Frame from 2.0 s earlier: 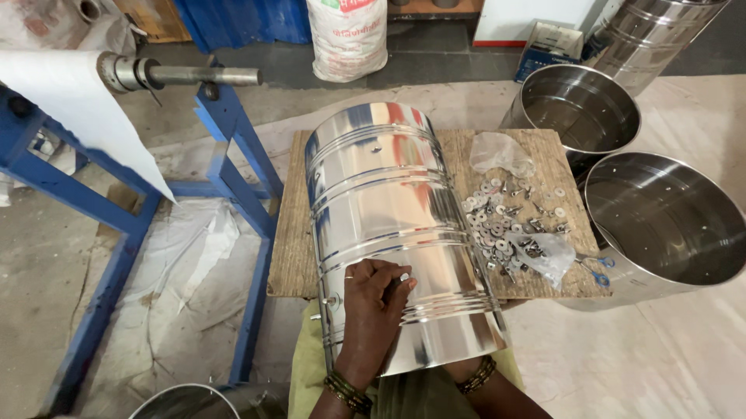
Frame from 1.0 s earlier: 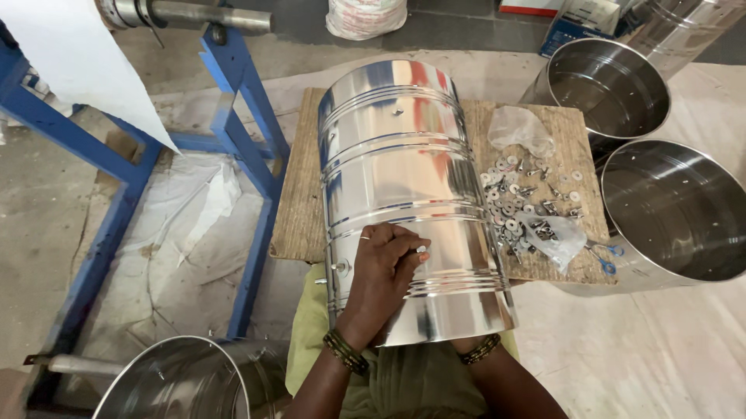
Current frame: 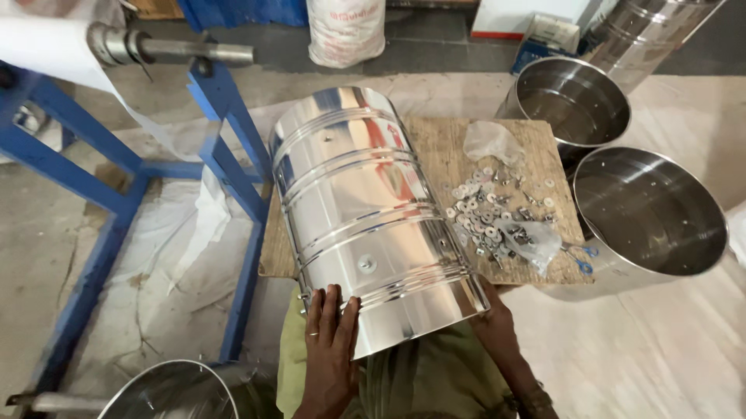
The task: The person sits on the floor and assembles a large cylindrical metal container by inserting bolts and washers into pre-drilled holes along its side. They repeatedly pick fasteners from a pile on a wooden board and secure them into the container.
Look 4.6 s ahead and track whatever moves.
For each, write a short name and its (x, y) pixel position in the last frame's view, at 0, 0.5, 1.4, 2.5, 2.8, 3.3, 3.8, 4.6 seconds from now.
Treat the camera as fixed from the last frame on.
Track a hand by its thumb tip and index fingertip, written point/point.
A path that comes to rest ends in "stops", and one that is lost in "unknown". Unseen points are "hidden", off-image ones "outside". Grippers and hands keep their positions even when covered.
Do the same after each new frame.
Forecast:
large ribbed steel container: (371, 216) (380, 219) (373, 223) (364, 261) (376, 241) (384, 229) stops
steel bolt: hidden hidden hidden hidden (503, 195) (471, 245) (419, 292) (402, 288)
left hand: (341, 354)/(352, 299) (311, 352)/(297, 305) (396, 331)/(362, 273) (347, 343)/(345, 336) (387, 329)/(361, 297) (406, 300)/(387, 261) (422, 305)/(420, 269) (406, 299)/(405, 273)
right hand: (472, 307)/(482, 278) (484, 326)/(481, 281) (447, 357)/(453, 300) (500, 210)/(501, 208) (501, 191)/(503, 186) (473, 250)/(470, 233) (433, 298)/(424, 280) (487, 235)/(493, 235)

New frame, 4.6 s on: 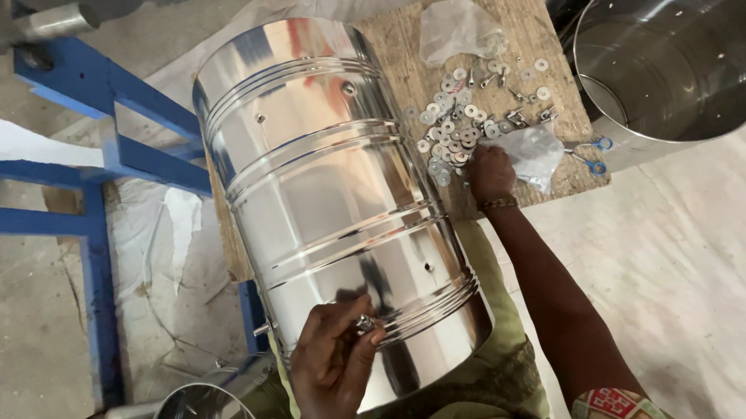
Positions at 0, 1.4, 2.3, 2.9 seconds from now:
steel bolt: (366, 322) (360, 357) (292, 356) (323, 317)
flat metal washer: hidden (382, 337) (309, 341) hidden
left hand: (375, 333)/(365, 301) (361, 364)/(353, 343) (294, 358)/(284, 352) (333, 318)/(321, 311)
right hand: (470, 161)/(478, 158) (392, 353)/(375, 322) (328, 352)/(309, 311) (404, 292)/(393, 268)

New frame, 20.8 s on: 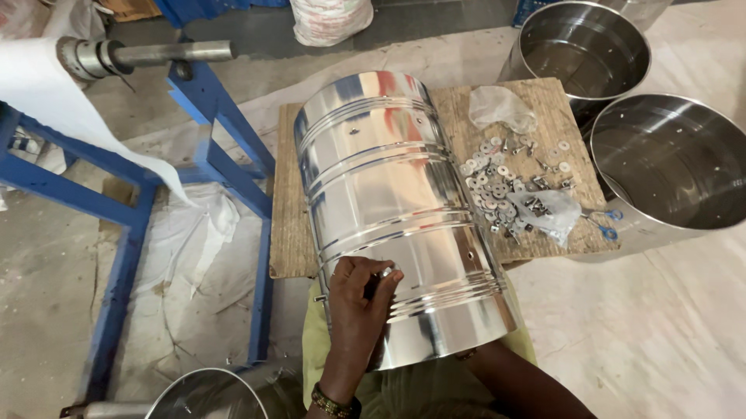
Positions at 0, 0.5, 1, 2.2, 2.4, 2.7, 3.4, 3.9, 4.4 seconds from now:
large ribbed steel container: (399, 215) (395, 215) (396, 210) (381, 222) (381, 222) (392, 207) (412, 201) (411, 190) (412, 190)
steel bolt: (387, 271) (379, 276) (306, 300) stops
flat metal washer: (387, 274) (379, 278) (312, 301) stops
left hand: (399, 274)/(389, 266) (394, 275)/(385, 267) (415, 348)/(362, 286) (337, 355)/(306, 323) (360, 367)/(309, 316) (424, 342)/(373, 274) (451, 294)/(421, 235) (450, 292)/(420, 238) (445, 296)/(418, 243)

